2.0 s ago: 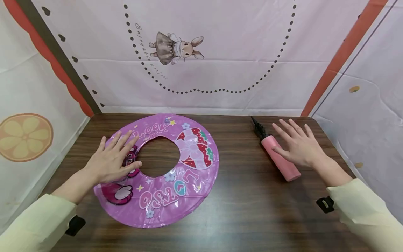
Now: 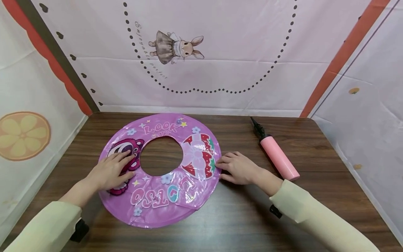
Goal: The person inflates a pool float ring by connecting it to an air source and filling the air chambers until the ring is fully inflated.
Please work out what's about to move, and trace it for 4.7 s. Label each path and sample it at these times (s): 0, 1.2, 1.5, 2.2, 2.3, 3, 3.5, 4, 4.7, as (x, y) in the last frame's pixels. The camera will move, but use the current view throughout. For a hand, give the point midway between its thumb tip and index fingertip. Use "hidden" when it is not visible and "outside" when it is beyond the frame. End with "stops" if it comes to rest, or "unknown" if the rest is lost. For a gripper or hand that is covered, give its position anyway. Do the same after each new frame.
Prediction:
left hand: (132, 165) (131, 172) (130, 165) (131, 162) (130, 166) (128, 164) (129, 157) (141, 152) (182, 151)
right hand: (215, 172) (215, 158) (216, 166) (216, 168) (217, 163) (216, 161) (213, 176) (213, 168) (209, 153)

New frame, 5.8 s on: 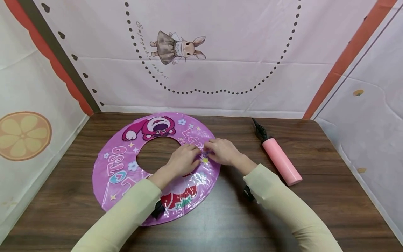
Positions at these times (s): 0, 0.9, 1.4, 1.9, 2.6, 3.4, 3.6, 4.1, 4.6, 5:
right hand: (205, 154) (207, 153) (206, 154) (206, 155) (207, 155) (211, 155) (212, 156) (213, 156) (214, 156) (228, 142)

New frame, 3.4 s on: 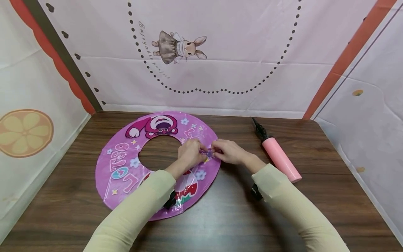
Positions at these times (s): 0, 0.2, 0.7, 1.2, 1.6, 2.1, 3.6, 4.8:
pink hand pump with black nozzle: (278, 153) (278, 153) (278, 153) (278, 153) (278, 153) (278, 154) (275, 148) (256, 155)
right hand: (211, 154) (213, 154) (214, 155) (215, 155) (228, 141) (261, 135) (277, 152) (268, 156)

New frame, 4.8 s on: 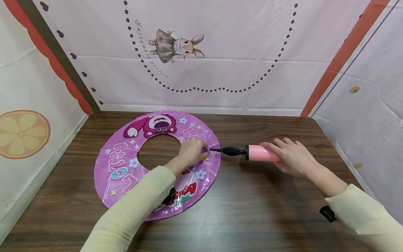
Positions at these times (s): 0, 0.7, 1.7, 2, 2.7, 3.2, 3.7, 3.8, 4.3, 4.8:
pink hand pump with black nozzle: (255, 153) (254, 150) (252, 142) (253, 142) (251, 140) (251, 141) (253, 144) (253, 144) (253, 144) (250, 141)
right hand: (267, 154) (263, 149) (258, 140) (259, 140) (256, 132) (256, 135) (258, 141) (259, 142) (258, 142) (255, 137)

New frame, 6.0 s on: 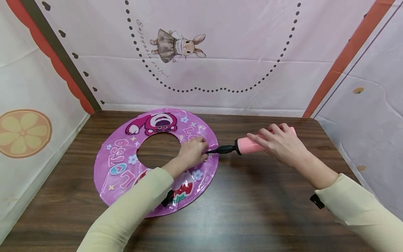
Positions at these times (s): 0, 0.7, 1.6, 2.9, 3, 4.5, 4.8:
pink hand pump with black nozzle: (251, 144) (251, 144) (252, 144) (251, 144) (252, 144) (276, 139) (269, 141)
left hand: (206, 153) (224, 149) stops
right hand: (255, 141) (256, 142) (261, 141) (261, 141) (263, 141) (300, 133) (292, 135)

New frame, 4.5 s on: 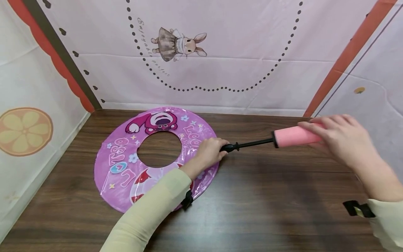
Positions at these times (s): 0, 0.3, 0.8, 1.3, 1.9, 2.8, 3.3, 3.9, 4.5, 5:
pink hand pump with black nozzle: (277, 139) (270, 140) (254, 144) (285, 137) (253, 145) (256, 145) (268, 144) (257, 145) (273, 144) (259, 145)
right hand: (301, 133) (293, 134) (264, 141) (308, 132) (264, 142) (271, 140) (288, 143) (271, 142) (294, 142) (274, 141)

